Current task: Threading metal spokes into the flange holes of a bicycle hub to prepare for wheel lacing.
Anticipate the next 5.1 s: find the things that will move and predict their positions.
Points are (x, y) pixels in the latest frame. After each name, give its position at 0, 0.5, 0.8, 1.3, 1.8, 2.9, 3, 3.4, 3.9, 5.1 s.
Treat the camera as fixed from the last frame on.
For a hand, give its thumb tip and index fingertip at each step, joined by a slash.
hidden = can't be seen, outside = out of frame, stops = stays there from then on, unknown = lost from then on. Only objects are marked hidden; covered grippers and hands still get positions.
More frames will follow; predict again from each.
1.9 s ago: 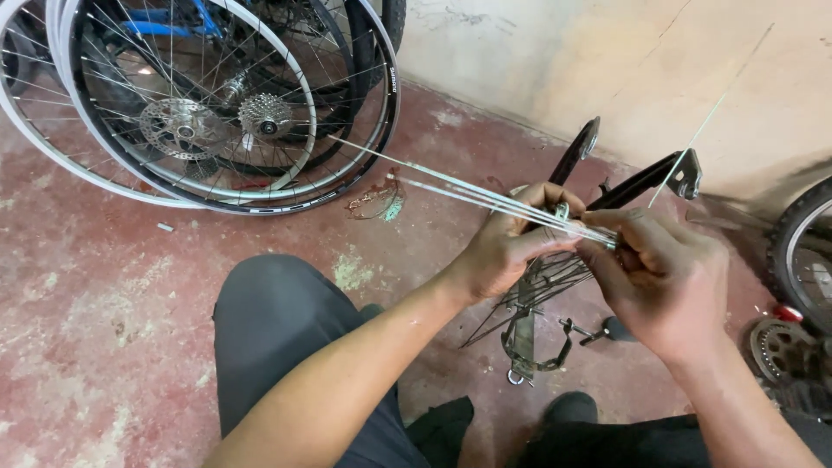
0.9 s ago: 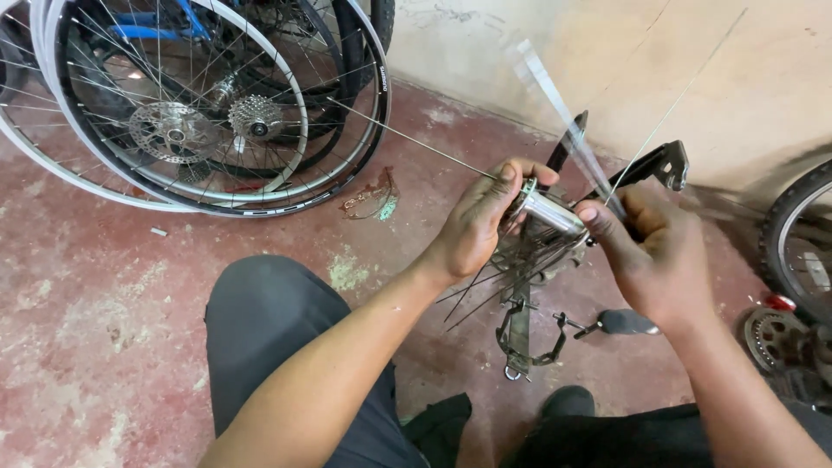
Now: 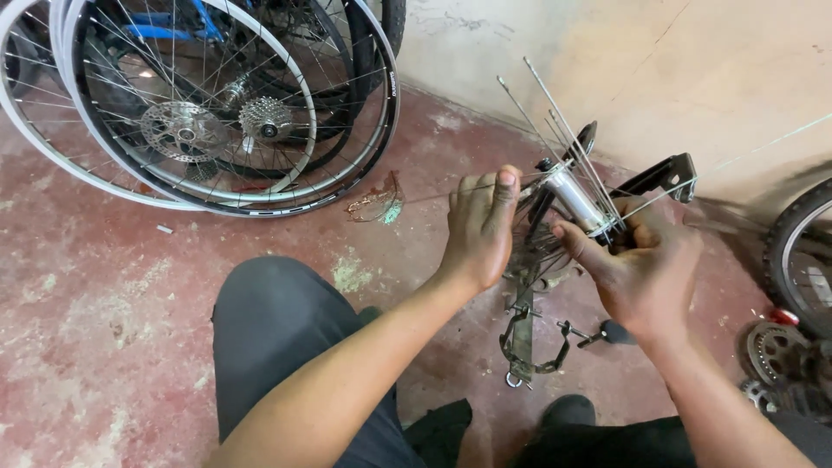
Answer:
silver bicycle hub with threaded spokes: (576, 199) (574, 199) (550, 216) (517, 187) (496, 158) (496, 158) (496, 158) (498, 160) (531, 202) (543, 212)
bunch of loose metal spokes: (569, 146) (557, 152) (515, 192) (560, 149) (589, 166) (590, 163) (594, 160) (600, 158) (546, 171) (699, 120)
left hand: (509, 177)/(530, 173) (538, 197)/(520, 168) (528, 226)/(537, 174) (489, 196)/(506, 167) (469, 168)/(483, 141) (467, 169)/(480, 139) (467, 170)/(481, 139) (469, 172)/(483, 141) (501, 202)/(517, 175) (516, 215)/(533, 191)
right hand: (565, 234)/(596, 225) (563, 230)/(597, 221) (551, 248)/(582, 220) (616, 213)/(627, 215) (669, 215)/(683, 228) (669, 210)/(689, 229) (671, 209)/(690, 228) (676, 206)/(694, 225) (600, 243)/(598, 243) (670, 214)/(655, 206)

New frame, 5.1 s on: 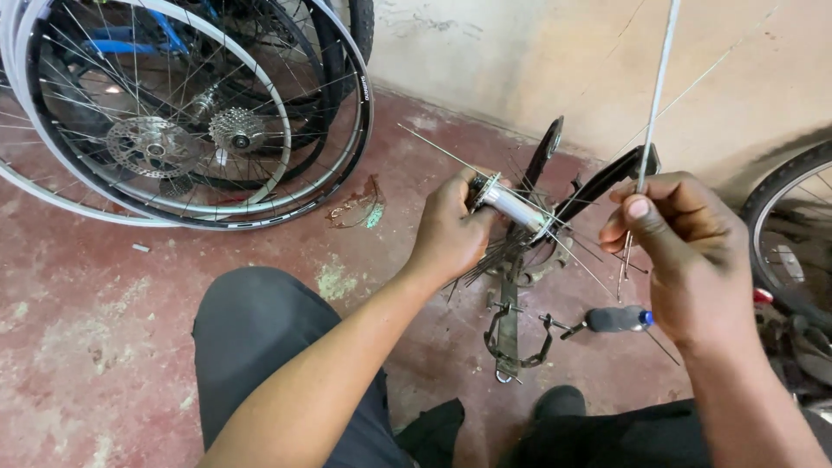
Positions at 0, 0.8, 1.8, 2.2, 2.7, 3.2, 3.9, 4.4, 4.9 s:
silver bicycle hub with threaded spokes: (515, 208) (495, 187) (482, 174) (498, 190) (515, 204) (517, 212) (517, 212) (535, 242) (530, 225)
bunch of loose metal spokes: (654, 110) (466, 303) (684, 105) (599, 145) (535, 221) (480, 264) (501, 260) (502, 248) (549, 226)
left hand: (489, 213)/(504, 188) (471, 196)/(483, 171) (462, 190)/(471, 160) (477, 200)/(485, 172) (494, 210)/(499, 186) (499, 220)/(508, 195) (493, 219)/(505, 195) (530, 245)/(533, 230) (504, 225)/(516, 200)
right hand: (633, 204)/(619, 197) (572, 293)/(545, 256) (652, 196)/(654, 207) (598, 218)/(600, 224) (569, 225)/(574, 214) (555, 242)/(547, 224) (563, 234)/(558, 219) (561, 247)/(548, 217) (611, 215)/(599, 208)

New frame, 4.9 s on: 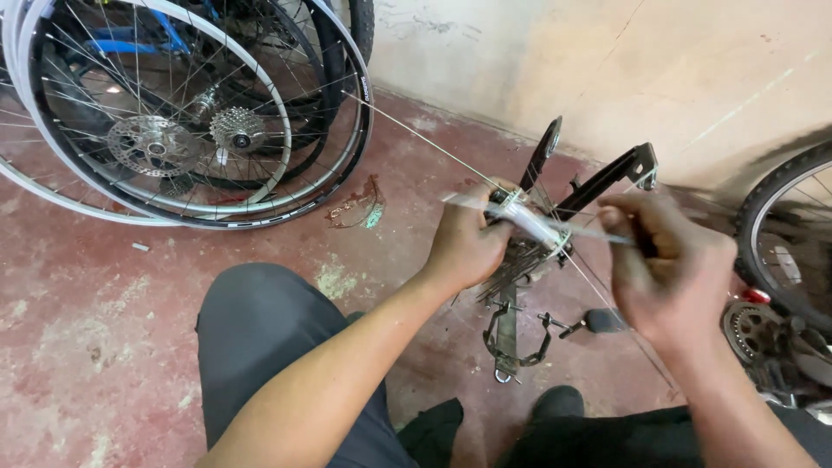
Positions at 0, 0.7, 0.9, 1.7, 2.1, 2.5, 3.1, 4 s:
silver bicycle hub with threaded spokes: (533, 224) (538, 227) (544, 225) (538, 216) (535, 218) (556, 200) (512, 219) (488, 181)
bunch of loose metal spokes: (553, 224) (506, 247) (516, 251) (498, 260) (496, 254) (507, 216) (477, 251) (511, 176)
left hand: (507, 223)/(519, 198) (517, 221)/(537, 194) (515, 225)/(525, 184) (491, 170)/(495, 190) (493, 168)/(498, 159) (505, 192)/(497, 215) (513, 206)/(514, 226) (469, 196)/(480, 172)
right hand: (614, 213)/(603, 206) (536, 259)/(564, 257) (539, 253)/(567, 247) (531, 247)/(571, 235) (531, 247)/(566, 231) (556, 234)/(587, 222) (524, 236)/(539, 241) (532, 226)/(528, 180)

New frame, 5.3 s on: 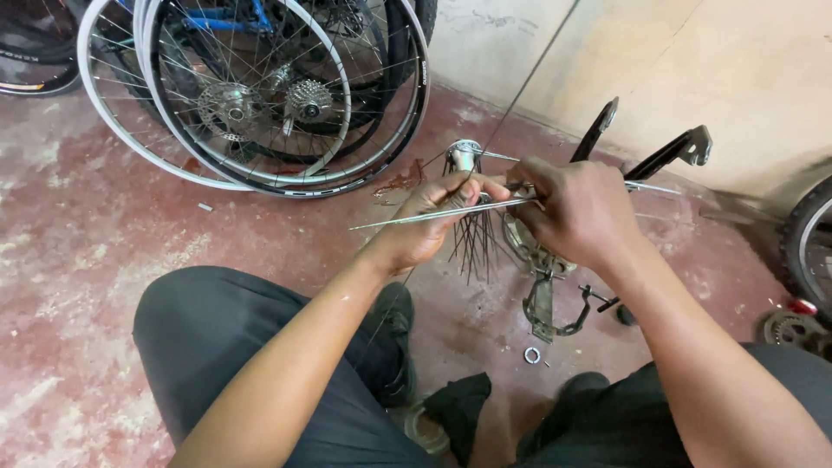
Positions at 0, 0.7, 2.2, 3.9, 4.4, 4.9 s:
silver bicycle hub with threaded spokes: (464, 172) (530, 152) (539, 185) (520, 204) (518, 192) (524, 202)
bunch of loose metal spokes: (468, 211) (523, 187) (560, 245) (617, 157) (287, 60) (442, 112)
left hand: (477, 186)/(500, 198) (400, 159)/(424, 186) (535, 187)/(542, 205) (540, 245)/(521, 236) (532, 202)/(521, 218) (538, 197)/(525, 224)
right hand: (524, 207)/(521, 183) (574, 161)/(592, 172) (616, 217)/(607, 190) (710, 145)/(719, 140) outside outside

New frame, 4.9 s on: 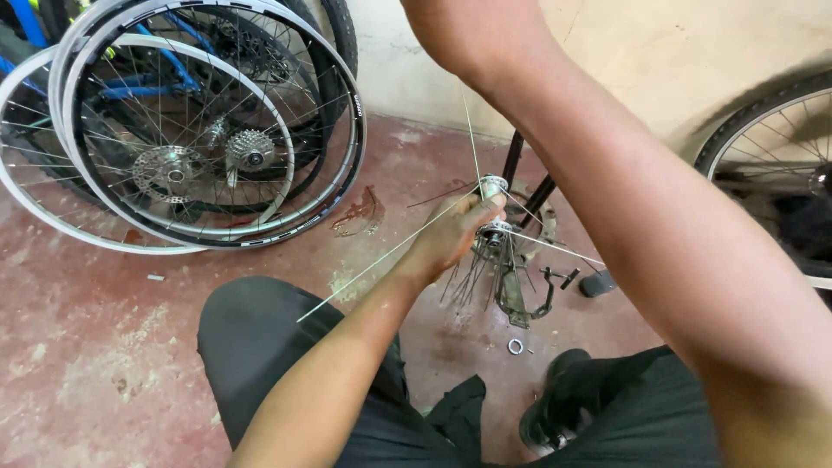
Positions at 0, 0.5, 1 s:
silver bicycle hub with threaded spokes: (494, 208) (483, 194) (502, 196)
bunch of loose metal spokes: (414, 140) (488, 154) (496, 149)
left hand: (507, 202)/(499, 228) (458, 184)/(492, 200) (471, 185)/(517, 193)
right hand: outside/(497, 16) (533, 189)/(535, 201) (532, 190)/(533, 196)

